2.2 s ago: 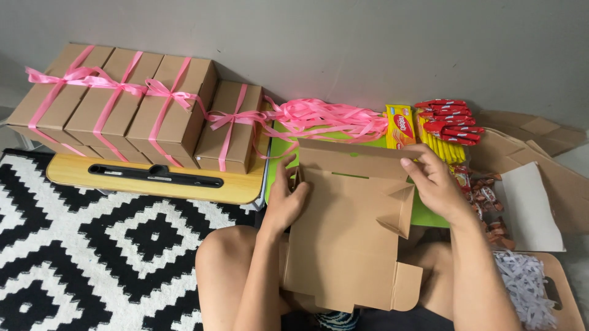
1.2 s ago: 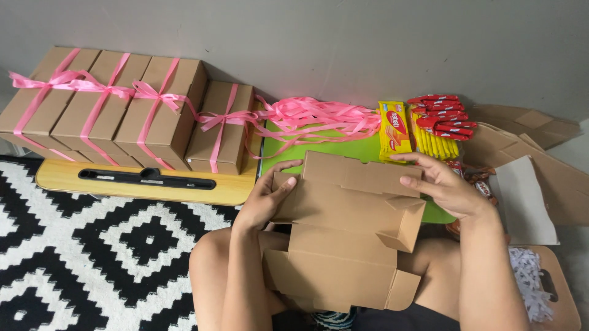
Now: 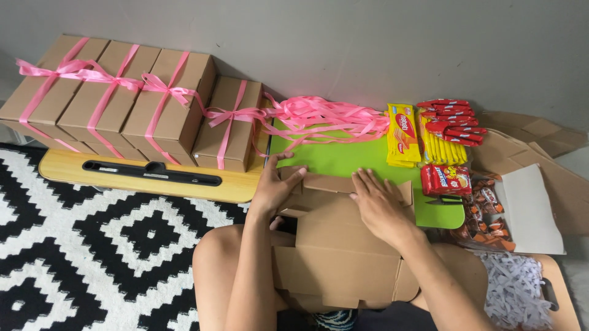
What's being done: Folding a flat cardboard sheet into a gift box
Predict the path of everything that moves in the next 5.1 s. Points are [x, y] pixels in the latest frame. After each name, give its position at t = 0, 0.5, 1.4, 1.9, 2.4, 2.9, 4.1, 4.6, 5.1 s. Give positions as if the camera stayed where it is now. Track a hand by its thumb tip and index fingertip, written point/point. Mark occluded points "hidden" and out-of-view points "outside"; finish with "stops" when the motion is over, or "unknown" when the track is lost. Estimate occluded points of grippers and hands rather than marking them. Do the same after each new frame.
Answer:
left hand: [301, 173]/[290, 155] [308, 183]/[294, 162] [305, 185]/[291, 169] [304, 186]/[291, 172] [305, 187]/[305, 175] [312, 202]/[312, 182] [315, 200]/[316, 183] [336, 206]/[335, 180] [338, 178]/[337, 179]
right hand: [354, 194]/[354, 176] [329, 210]/[350, 175] [312, 208]/[329, 180] [314, 202]/[331, 183] [372, 208]/[380, 192] [371, 206]/[377, 192] [374, 206]/[376, 190] [373, 211]/[376, 191] [422, 263]/[443, 242]

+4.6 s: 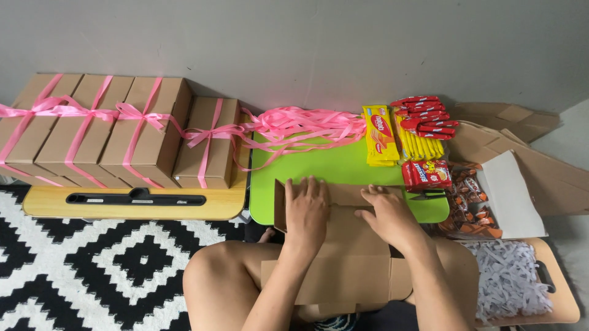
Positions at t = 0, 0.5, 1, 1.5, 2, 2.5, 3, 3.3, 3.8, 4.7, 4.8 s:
brown foldable cardboard box blank: [339, 245] [340, 239] [345, 186] [330, 187] [324, 193] [319, 193] [321, 187] [321, 178] [303, 204] [296, 197] [302, 197]
left hand: [325, 210]/[321, 184] [319, 183]/[318, 184] [282, 185]/[276, 196] [280, 187]/[291, 184] [284, 201]/[305, 193] [273, 204]/[302, 202] [255, 189]/[302, 182] [244, 184]/[291, 171] [243, 179]/[286, 165] [219, 174]/[263, 155] [215, 174]/[259, 155]
right hand: [361, 211]/[362, 191] [415, 257]/[434, 234] [383, 229]/[380, 217] [353, 195]/[365, 185] [320, 200]/[342, 180] [324, 200]/[341, 185] [344, 178]/[369, 144] [368, 148]/[391, 119] [340, 170]/[337, 160] [358, 198]/[369, 168] [363, 197]/[373, 167]

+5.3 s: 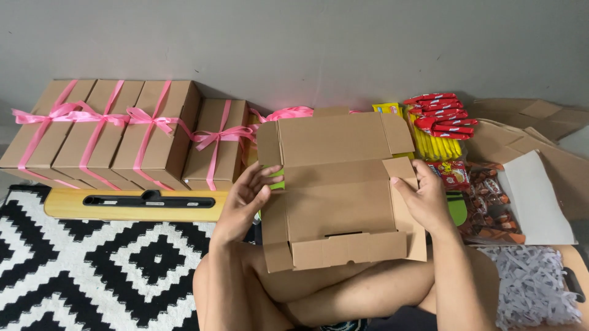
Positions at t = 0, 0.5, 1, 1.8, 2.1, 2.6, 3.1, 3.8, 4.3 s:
brown foldable cardboard box blank: [339, 191] [340, 179] [338, 178] [334, 180] [334, 176] [329, 173] stops
left hand: [269, 191]/[267, 162] [279, 162]/[279, 168] [277, 167]/[271, 169] [310, 251]/[311, 215] [315, 242]/[316, 237] [347, 256]/[328, 208] [325, 227]/[329, 215] [359, 242]/[347, 207] [350, 236]/[355, 221]
right hand: [392, 181]/[397, 166] [386, 171]/[392, 163] [387, 173]/[378, 162] [422, 246]/[404, 226] [424, 233]/[412, 219] [407, 237]/[406, 217] [415, 230]/[411, 214] [407, 212]/[406, 207] [403, 220]/[402, 209]

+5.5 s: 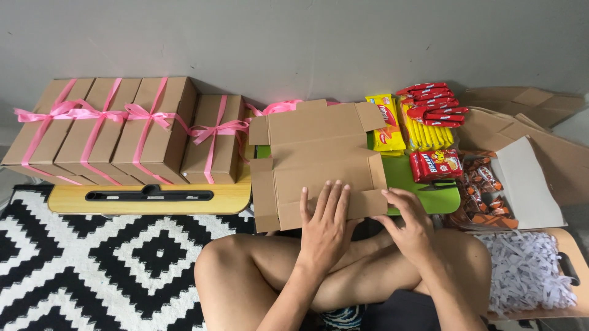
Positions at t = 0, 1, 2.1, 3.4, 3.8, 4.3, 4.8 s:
brown foldable cardboard box blank: [320, 165] [313, 167] [304, 163] [328, 174] [322, 171] [314, 170] [306, 162]
left hand: [357, 219]/[346, 185] [269, 212]/[278, 199] [288, 214]/[281, 201] [256, 162]/[257, 145] [294, 184]/[265, 162] [275, 186]/[253, 174] [270, 182]/[246, 173]
right hand: [373, 215]/[383, 187] [367, 212]/[385, 201] [350, 204]/[351, 193] [366, 201]/[355, 197] [352, 197]/[343, 189] [311, 204]/[307, 202] [306, 203]/[316, 179]

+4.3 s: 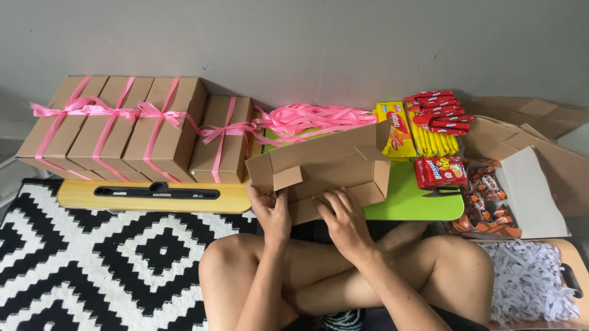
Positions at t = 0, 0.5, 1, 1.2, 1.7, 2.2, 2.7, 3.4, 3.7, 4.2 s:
brown foldable cardboard box blank: [324, 173] [316, 165] [312, 160] [317, 162] [321, 166] [329, 168] [332, 169] stops
right hand: [320, 206]/[316, 204] [315, 205]/[325, 182] [311, 203]/[324, 186] [328, 186]/[341, 175] [324, 193]/[327, 188] [323, 188]/[341, 180] [331, 191]/[344, 203] [349, 181]/[361, 175] [327, 172]/[334, 191] [329, 184]/[357, 177]

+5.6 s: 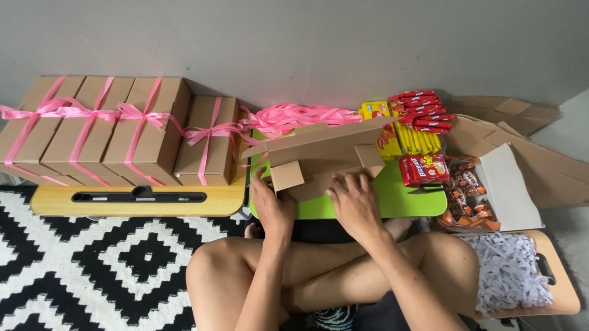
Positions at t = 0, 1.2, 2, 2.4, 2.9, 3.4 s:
brown foldable cardboard box blank: [322, 162] [329, 165] [339, 161] [337, 160] [332, 173] [322, 176]
left hand: [282, 193]/[265, 168] [285, 184]/[283, 176] [277, 179]/[266, 167] [294, 169]/[265, 155] [281, 165]/[273, 153] [312, 180]/[297, 168]
right hand: [329, 191]/[335, 181] [403, 166]/[410, 158] [381, 161]/[388, 156] [381, 186]/[384, 167] [379, 181]/[376, 161] [370, 200]/[363, 183]

